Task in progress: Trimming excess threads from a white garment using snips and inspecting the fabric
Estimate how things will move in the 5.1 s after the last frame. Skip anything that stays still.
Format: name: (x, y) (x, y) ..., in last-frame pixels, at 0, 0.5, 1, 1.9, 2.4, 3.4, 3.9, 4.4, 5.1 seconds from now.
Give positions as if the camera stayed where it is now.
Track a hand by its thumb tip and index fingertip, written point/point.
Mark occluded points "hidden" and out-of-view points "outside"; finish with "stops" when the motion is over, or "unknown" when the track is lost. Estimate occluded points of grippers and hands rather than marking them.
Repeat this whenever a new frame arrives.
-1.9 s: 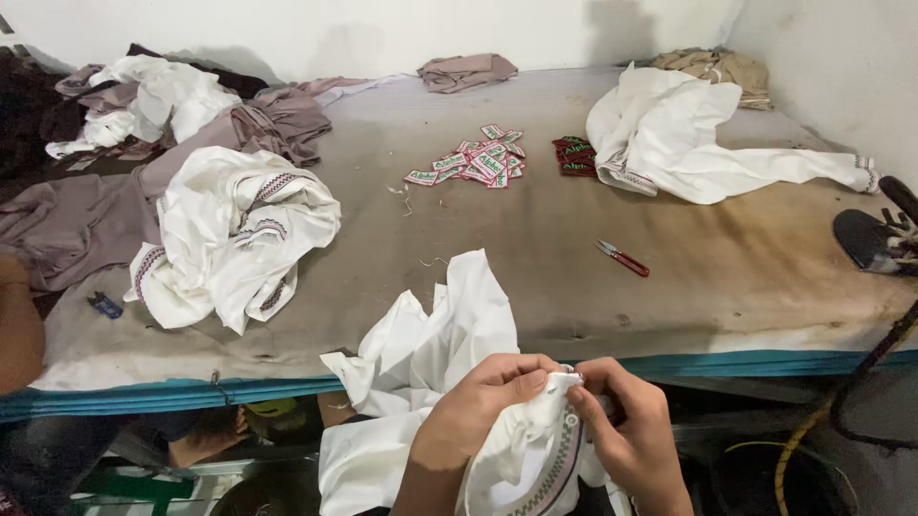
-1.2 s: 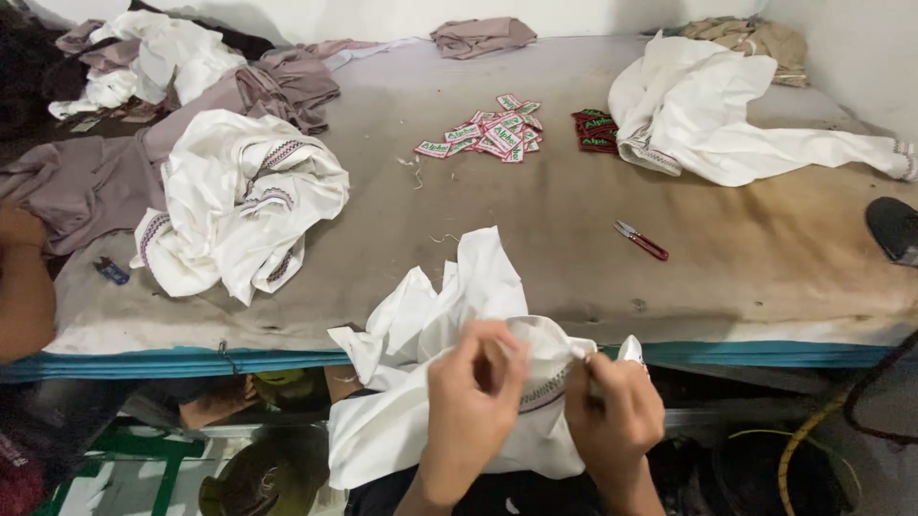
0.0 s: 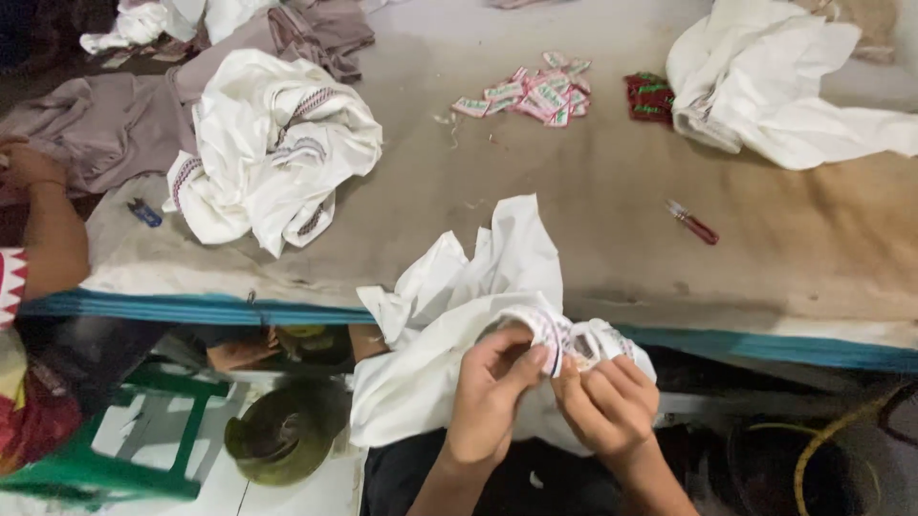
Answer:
red thread snips: (693, 222) (693, 222) (693, 222) (629, 384) (583, 446) (570, 429) (562, 419) (568, 429) (587, 433)
left hand: (547, 348)/(547, 342) (528, 351)/(547, 322) (503, 366)/(522, 334) (518, 382)/(523, 362) (531, 386)/(533, 373) (536, 380)/(535, 370) (534, 383)/(540, 369) (530, 381)/(540, 372) (525, 376)/(536, 347)
right hand: (561, 361)/(564, 369) (559, 388)/(561, 368) (670, 244)/(686, 232) (644, 394)/(608, 393) (585, 427)/(561, 455) (581, 408)/(555, 441) (572, 413)/(564, 450) (577, 406)/(554, 445) (605, 456)/(585, 466)

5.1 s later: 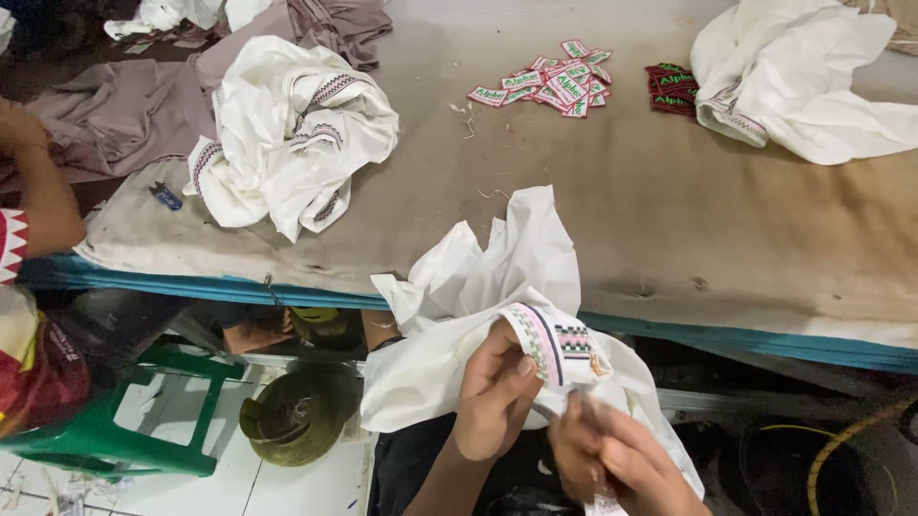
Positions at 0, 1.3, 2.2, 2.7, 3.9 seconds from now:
white garment with embroidered trim: (485, 321) (503, 325) (501, 327) (502, 329) (494, 323)
red thread snips: (590, 419) hidden (583, 387) (579, 387) (620, 417)
left hand: (530, 364)/(543, 336) (552, 375)/(565, 339) (555, 375)/(555, 355) (555, 371)/(558, 362) (540, 370)/(548, 354)
right hand: (608, 444)/(588, 455) (598, 374)/(602, 380) (574, 397)/(597, 395) (575, 403)/(597, 400) (583, 381)/(580, 354)

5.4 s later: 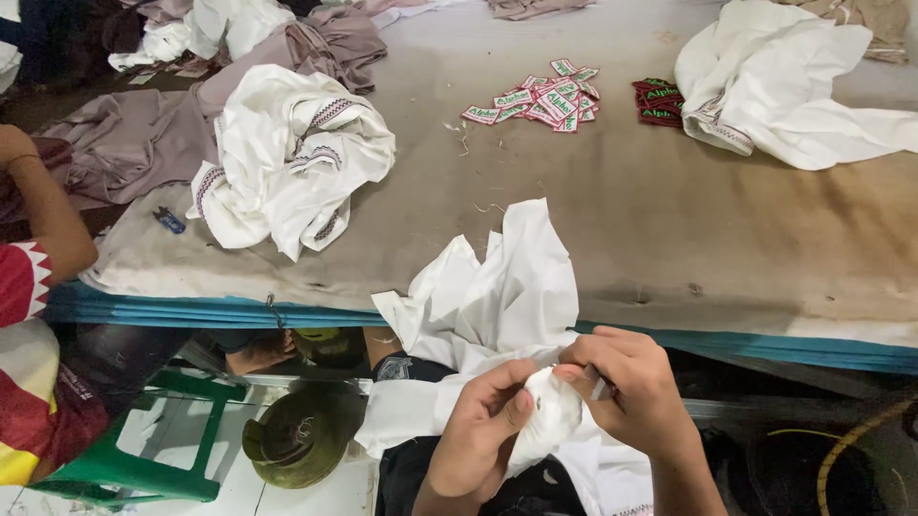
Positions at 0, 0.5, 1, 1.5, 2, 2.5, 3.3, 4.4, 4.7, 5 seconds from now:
white garment with embroidered trim: (495, 341) (499, 342) (494, 336) (493, 336) (499, 337) (498, 343) (508, 331) (510, 334) (534, 348) (535, 381)
red thread snips: (598, 387) (580, 399) (563, 409) (557, 407) (576, 399) (594, 337) (631, 258) stops
left hand: (531, 393)/(551, 371) (530, 399)/(552, 390) (525, 393)/(520, 403) (530, 396)/(526, 401) (523, 388)/(532, 386) (460, 373)/(471, 337) (378, 239)/(364, 234) (448, 234)/(448, 229) (536, 296)/(537, 283) (593, 350)/(594, 339)
right hand: (559, 362)/(575, 378) (550, 359)/(554, 365) (557, 429)/(573, 396) (557, 418)/(562, 396) (576, 420)/(575, 404) (583, 352)/(593, 340) (541, 490)/(560, 420) (639, 461)/(634, 447) (631, 456)/(662, 480) (638, 430)/(671, 409)

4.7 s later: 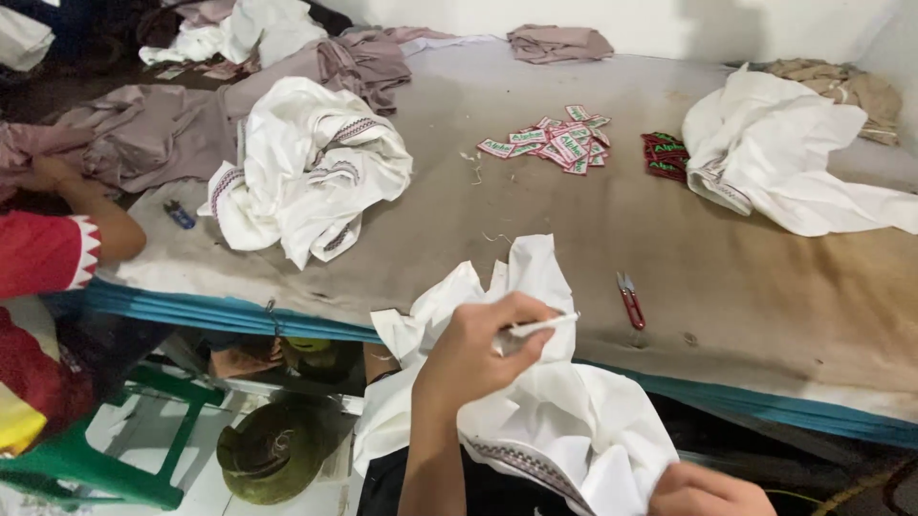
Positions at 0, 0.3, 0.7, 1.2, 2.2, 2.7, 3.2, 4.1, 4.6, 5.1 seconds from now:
white garment with embroidered trim: (538, 384) (537, 417) (545, 436) (511, 372) (509, 372) (517, 373) (520, 380) (512, 373) (481, 382) (503, 373)
left hand: (546, 333)/(548, 321) (601, 393)/(601, 382) (633, 386)/(624, 390) (648, 404)/(646, 397) (652, 378)/(650, 387) (663, 373)/(669, 379) (689, 388)/(693, 391) (668, 411)/(692, 416) (691, 427)/(690, 417) (695, 431)/(718, 396)
right hand: (625, 503)/outside (633, 477)/(667, 458) (646, 450)/(652, 433) (645, 430)/(654, 414) (663, 401)/(669, 392) (676, 390)/(672, 391) (698, 395)/(681, 403) (723, 407)/(692, 406) (696, 409)/(690, 411) (702, 396)/(702, 414)

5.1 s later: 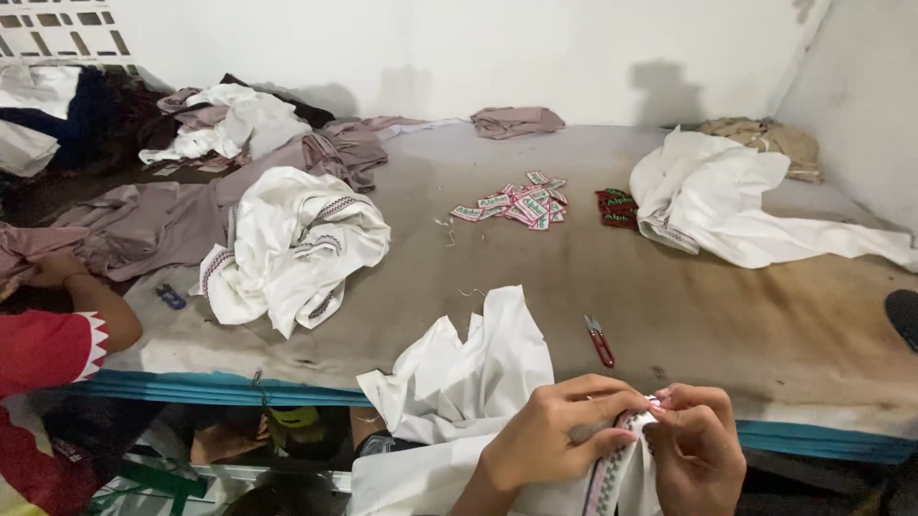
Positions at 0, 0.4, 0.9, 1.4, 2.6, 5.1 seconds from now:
white garment with embroidered trim: (473, 409) (490, 411) (494, 415) (489, 405) (497, 406) (513, 475)
left hand: (632, 435)/(648, 404) (630, 420)/(634, 412) (625, 454)/(624, 405) (577, 443)/(578, 426) (555, 462)/(558, 483) (374, 429)/(379, 404)
right hand: (650, 412)/(652, 429) (646, 414)/(640, 431) (631, 425)/(624, 408) (617, 440)/(610, 442) outside unknown

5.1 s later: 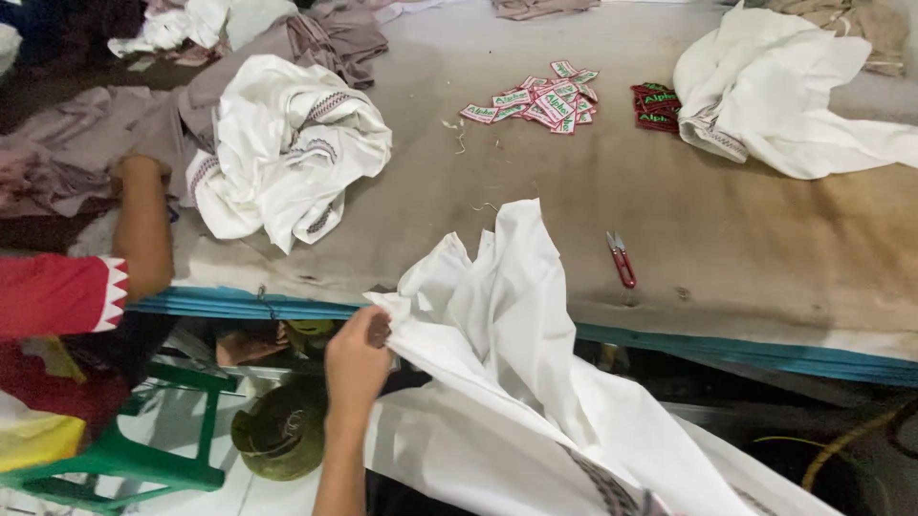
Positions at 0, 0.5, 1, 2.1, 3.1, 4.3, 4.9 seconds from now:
white garment with embroidered trim: (524, 387) (522, 389) (528, 385) (528, 396) (536, 399) (508, 373) (503, 363)
left hand: (383, 341)/(388, 317) (334, 339)/(332, 322) (624, 468)/(610, 459) (555, 451)/(550, 458) (510, 482)/(515, 480) (561, 474)/(554, 479) (538, 465)/(532, 471)

